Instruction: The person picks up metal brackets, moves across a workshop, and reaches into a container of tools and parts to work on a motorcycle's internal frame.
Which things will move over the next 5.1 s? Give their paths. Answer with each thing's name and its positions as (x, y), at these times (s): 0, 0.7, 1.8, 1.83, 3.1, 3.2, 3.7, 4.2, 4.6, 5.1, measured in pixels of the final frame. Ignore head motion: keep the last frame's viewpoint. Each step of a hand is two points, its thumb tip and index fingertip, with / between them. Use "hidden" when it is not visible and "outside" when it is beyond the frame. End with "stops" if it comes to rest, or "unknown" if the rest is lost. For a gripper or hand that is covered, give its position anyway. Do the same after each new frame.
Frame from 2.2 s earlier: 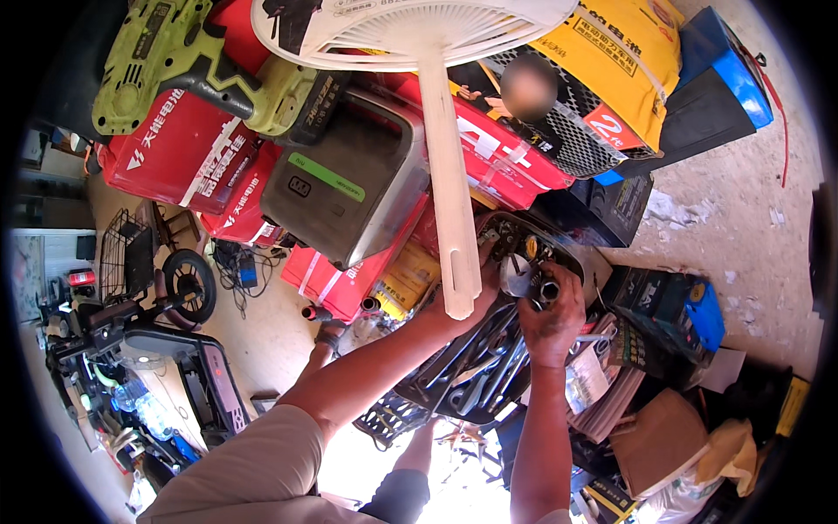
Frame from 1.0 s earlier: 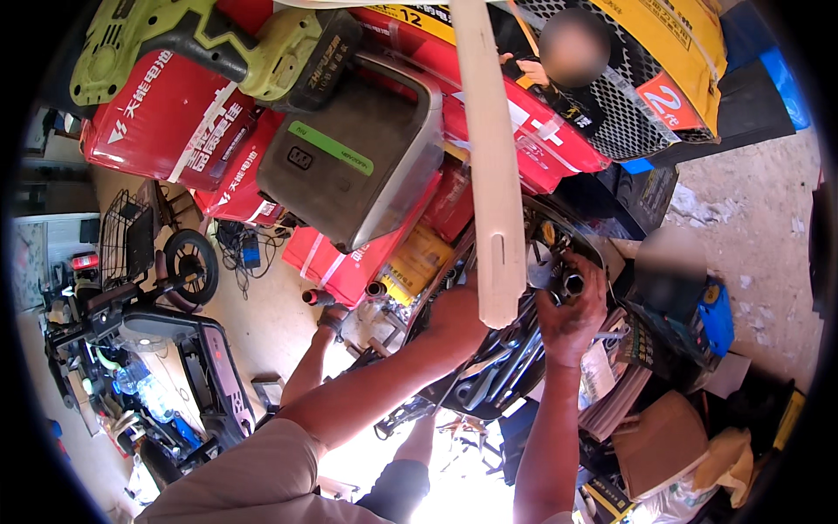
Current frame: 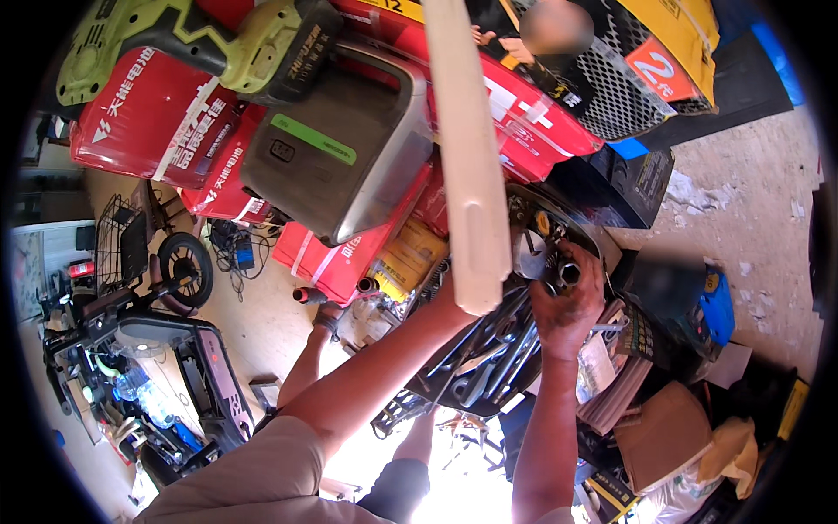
bunch of metal wrenches: (551, 266) (550, 267) (544, 265) (545, 265) (550, 264) (547, 262) (545, 260) (543, 259) (540, 259) (580, 281)
left hand: (511, 260)/(516, 229) (467, 285)/(469, 252) (503, 240)/(502, 220) (503, 244)/(504, 223) (450, 303)/(472, 280) (459, 299)/(475, 278) (486, 252)/(484, 239) (477, 258)/(483, 245) (473, 269)/(479, 261) (479, 292)/(484, 270)
right hand: (547, 276)/(566, 245) (545, 280)/(565, 247) (543, 275)/(560, 246) (543, 275)/(561, 247) (543, 275)/(564, 245) (543, 275)/(563, 246) (543, 274)/(562, 245) (540, 276)/(561, 244) (539, 275)/(558, 245) (558, 273)/(586, 254)

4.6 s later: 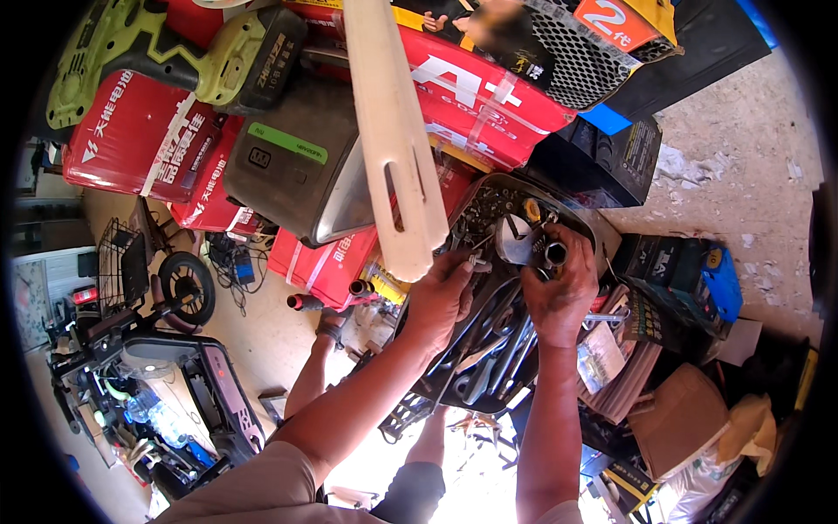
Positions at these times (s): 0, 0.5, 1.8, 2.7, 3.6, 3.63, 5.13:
bunch of metal wrenches: (536, 248) (578, 267) (542, 247) (566, 255) (557, 251) stops
left hand: (469, 263)/(475, 255) (476, 286)/(481, 264) (499, 246)/(491, 228) (472, 272)/(489, 239) (491, 216)/(489, 209) (489, 217)/(488, 209) (505, 261)/(515, 242)
right hand: (536, 264)/(553, 231) (556, 261)/(583, 239) (552, 264)/(578, 236) (554, 266)/(574, 238) stops

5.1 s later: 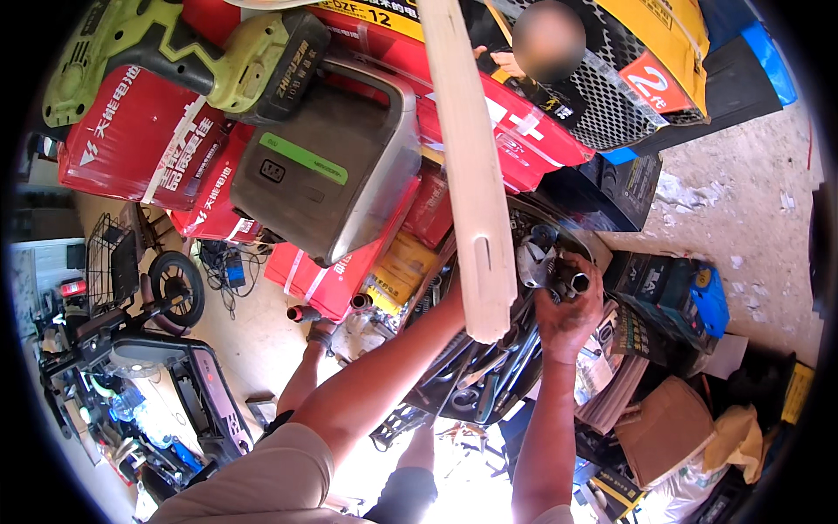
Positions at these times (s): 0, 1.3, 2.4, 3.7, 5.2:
bunch of metal wrenches: (557, 274) (560, 271) (562, 276) (581, 277) (554, 273)
left hand: (503, 279)/(514, 260) (508, 249)/(509, 252) (455, 330)/(470, 321) (485, 281)/(488, 255) (470, 306)/(481, 272)

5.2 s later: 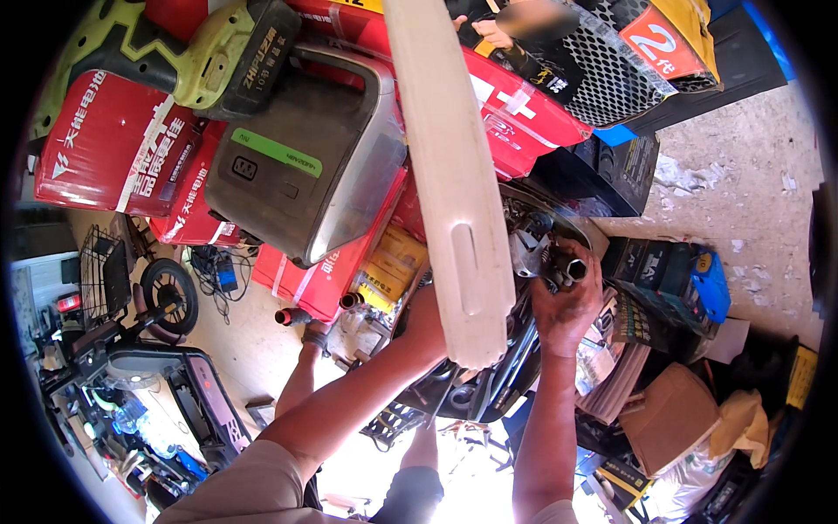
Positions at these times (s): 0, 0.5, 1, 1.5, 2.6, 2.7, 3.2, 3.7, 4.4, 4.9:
bunch of metal wrenches: (550, 262) (550, 262) (523, 255) (577, 268) (544, 264) (544, 264) (544, 264) (547, 264) stops
left hand: (463, 300)/(472, 264) (469, 273)/(478, 244) (495, 239)/(493, 213) (488, 261)/(491, 219) (509, 237)/(503, 214) (495, 237)/(487, 221) (503, 243)/(505, 212) (513, 238)/(509, 216) (462, 306)/(473, 280) (485, 280)/(490, 265)

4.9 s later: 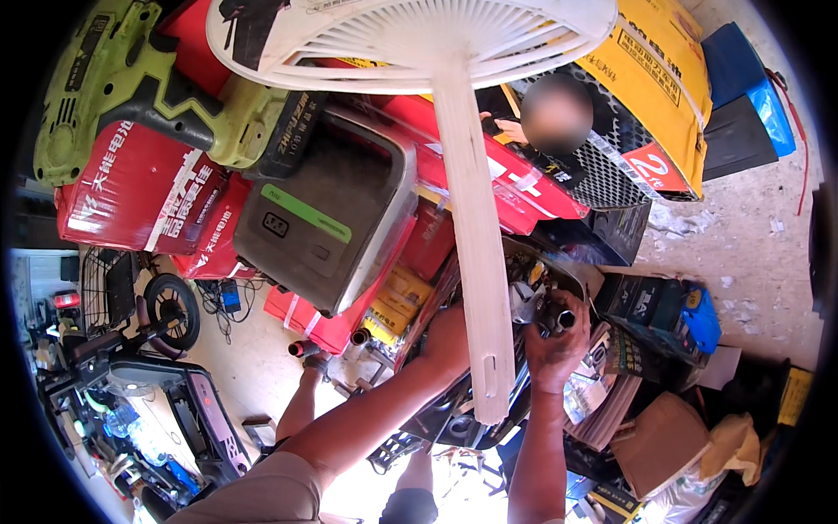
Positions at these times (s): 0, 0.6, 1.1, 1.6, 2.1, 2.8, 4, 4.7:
bunch of metal wrenches: (545, 310) (537, 309) (531, 307) (529, 331) (506, 322) stops
small metal bolts and fittings: hidden hidden hidden (384, 413) (355, 451) outside outside outside
left hand: (482, 320)/(487, 305) (493, 260)/(483, 246) (453, 336)/(454, 323) (386, 423)/(390, 411) (363, 458)/(366, 447) outside unknown
right hand: (540, 323)/(557, 296) (535, 320)/(554, 296) (531, 316)/(548, 290) (469, 315)/(487, 266) (526, 397)/(552, 381) (461, 508)/(463, 496) outside outside

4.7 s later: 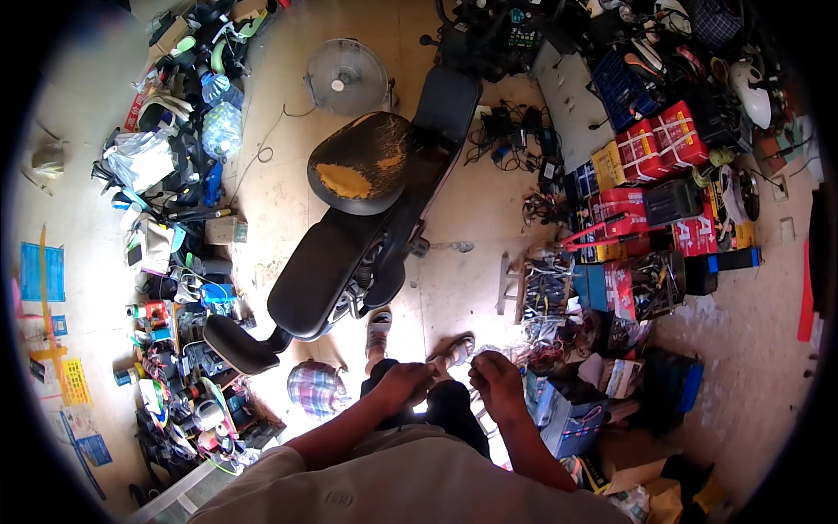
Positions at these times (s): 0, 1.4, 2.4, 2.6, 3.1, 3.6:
small metal bolts and fittings: (433, 376) (344, 413) hidden hidden (326, 364) (309, 373)
left hand: (428, 370)/(434, 379) (336, 401)/(344, 400) (334, 355)/(336, 354) (348, 357)/(351, 361) (329, 360)/(335, 359) (308, 365)/(315, 365)
right hand: (479, 361)/(476, 357) (336, 411)/(337, 403) (337, 362)/(337, 358) (351, 367)/(352, 359) (333, 366)/(336, 363) (312, 377)/(311, 370)

